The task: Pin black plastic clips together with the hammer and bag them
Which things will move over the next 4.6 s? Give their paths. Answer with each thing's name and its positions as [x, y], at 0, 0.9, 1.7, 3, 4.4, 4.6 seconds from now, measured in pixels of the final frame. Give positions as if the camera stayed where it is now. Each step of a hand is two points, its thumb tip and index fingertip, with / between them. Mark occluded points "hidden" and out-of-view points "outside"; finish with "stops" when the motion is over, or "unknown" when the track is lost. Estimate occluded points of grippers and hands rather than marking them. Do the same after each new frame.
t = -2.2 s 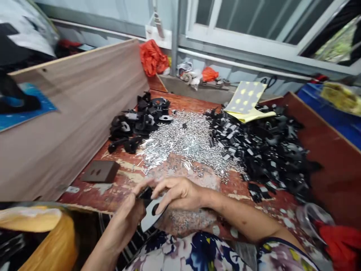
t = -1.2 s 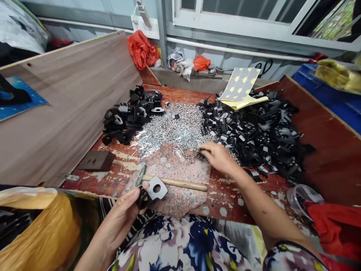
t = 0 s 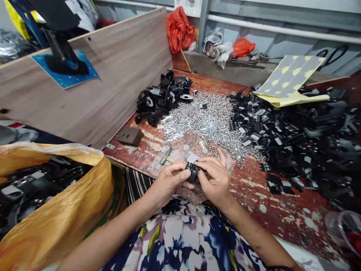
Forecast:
wooden-handled hammer: [174, 162] [174, 162] [174, 162] hidden [181, 165] [178, 168]
black plastic plate with round hole: [193, 163] [173, 164] [172, 170] [163, 157] [152, 171] [151, 172]
small black plastic hinge clip: [193, 174] [169, 173] [170, 176] [160, 167] hidden hidden
left hand: [192, 171]/[194, 174] [170, 173]/[170, 175] [173, 173]/[168, 183] [159, 160]/[164, 163] [150, 168]/[155, 177] [147, 169]/[152, 179]
right hand: [200, 169]/[191, 167] [192, 147]/[182, 146] [175, 180]/[170, 178] [167, 163]/[160, 160] [194, 174]/[188, 165] [191, 179]/[178, 166]

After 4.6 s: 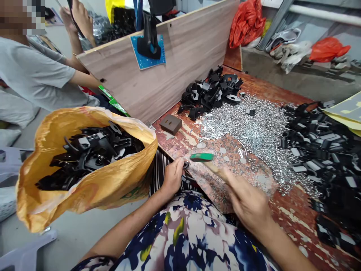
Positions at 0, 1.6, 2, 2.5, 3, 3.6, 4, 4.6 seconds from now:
wooden-handled hammer: [217, 170] [235, 191] stops
black plastic plate with round hole: hidden [205, 165] [217, 181] [220, 184] [219, 175] [246, 179] [234, 174] [228, 169]
small black plastic hinge clip: hidden hidden hidden [291, 178] [256, 188] [241, 188] [229, 182] [223, 178]
left hand: [183, 160]/[184, 171] [208, 164]/[204, 160] [216, 170]/[212, 170] [216, 177]/[214, 177] [215, 174]/[212, 172] [249, 189]/[246, 193] [234, 182]/[229, 185] [230, 186]/[226, 185]
right hand: [230, 187]/[223, 170] [216, 168]/[211, 168] [306, 170]/[300, 162] [295, 177]/[291, 169] [258, 191]/[257, 185] [247, 185]/[240, 176] [246, 183]/[236, 175] [252, 171]/[253, 175]

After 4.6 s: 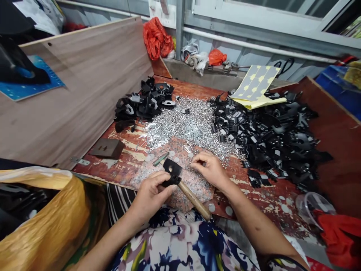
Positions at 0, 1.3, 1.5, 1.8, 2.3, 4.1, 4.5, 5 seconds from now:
wooden-handled hammer: [184, 188] [184, 188] [184, 188] [184, 188] [184, 188] [184, 188] [174, 180] [181, 174]
black plastic plate with round hole: [171, 170] [165, 173] [165, 172] [174, 174] [170, 177] hidden hidden [133, 188]
left hand: [176, 185]/[174, 187] [167, 184]/[166, 189] [167, 184]/[165, 189] [175, 183]/[174, 190] [165, 182]/[160, 192] unknown
right hand: [194, 161]/[195, 165] [205, 152]/[199, 150] [199, 167]/[196, 170] [181, 178]/[180, 179] [184, 145]/[181, 149] [169, 176]/[169, 173] [177, 189]/[182, 182] [188, 180]/[181, 172]

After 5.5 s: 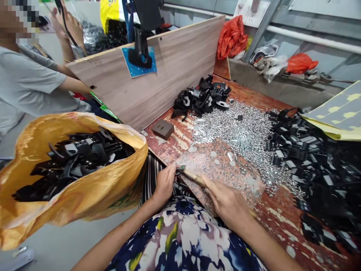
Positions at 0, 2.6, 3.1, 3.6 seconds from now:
pile of black plastic plates: [202, 97] hidden [189, 123] [192, 123]

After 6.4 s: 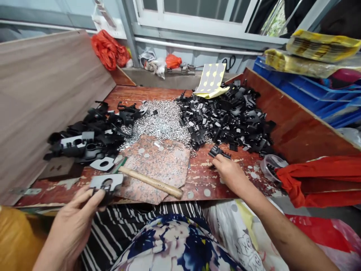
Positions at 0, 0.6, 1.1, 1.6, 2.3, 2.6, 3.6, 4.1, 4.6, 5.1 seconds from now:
black plastic plate with round hole: [106, 184] [158, 175] [152, 179] [148, 179] [148, 175] [143, 174] [130, 182] [139, 182] [134, 185] [132, 182]
small black plastic hinge clip: hidden [154, 187] [147, 190] [144, 188] [142, 185] [139, 188] [115, 197] [127, 197] [118, 203] [119, 202]
left hand: [107, 188]/[104, 193] [152, 187]/[154, 190] [147, 189]/[151, 192] [145, 184]/[145, 189] [149, 185]/[142, 199] [146, 191]/[145, 199] [116, 191]/[115, 197] [125, 191]/[128, 193] [118, 188]/[127, 193] [114, 189]/[123, 193]
right hand: [217, 166]/[211, 166] [164, 169]/[160, 170] [155, 191]/[145, 186] [177, 151]/[177, 153] [152, 189]/[142, 184] [149, 189]/[137, 182] [164, 131]/[163, 132] [150, 166]/[156, 164] [140, 189]/[125, 194] [129, 195]/[117, 194]

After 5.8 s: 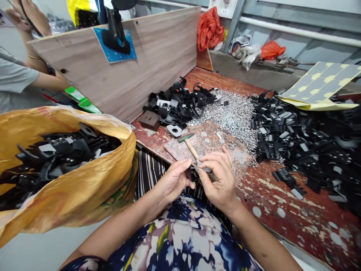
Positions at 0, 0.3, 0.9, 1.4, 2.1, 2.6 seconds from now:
wooden-handled hammer: [194, 152] [194, 152] [194, 152] [198, 156] [202, 153] [202, 156]
black plastic plate with round hole: [201, 167] [202, 163] [191, 170] [173, 153] [173, 154] [168, 171]
small black plastic hinge clip: [193, 173] [195, 172] [183, 174] hidden hidden [160, 161]
left hand: [193, 160]/[195, 165] [193, 160]/[196, 167] [189, 177]/[187, 179] [170, 150]/[174, 153] [172, 149]/[172, 159] [160, 163]/[166, 156]
right hand: [201, 168]/[200, 169] [203, 169]/[203, 172] [191, 179]/[192, 187] [207, 163]/[209, 163] [213, 167]/[207, 151] [212, 164]/[209, 158]

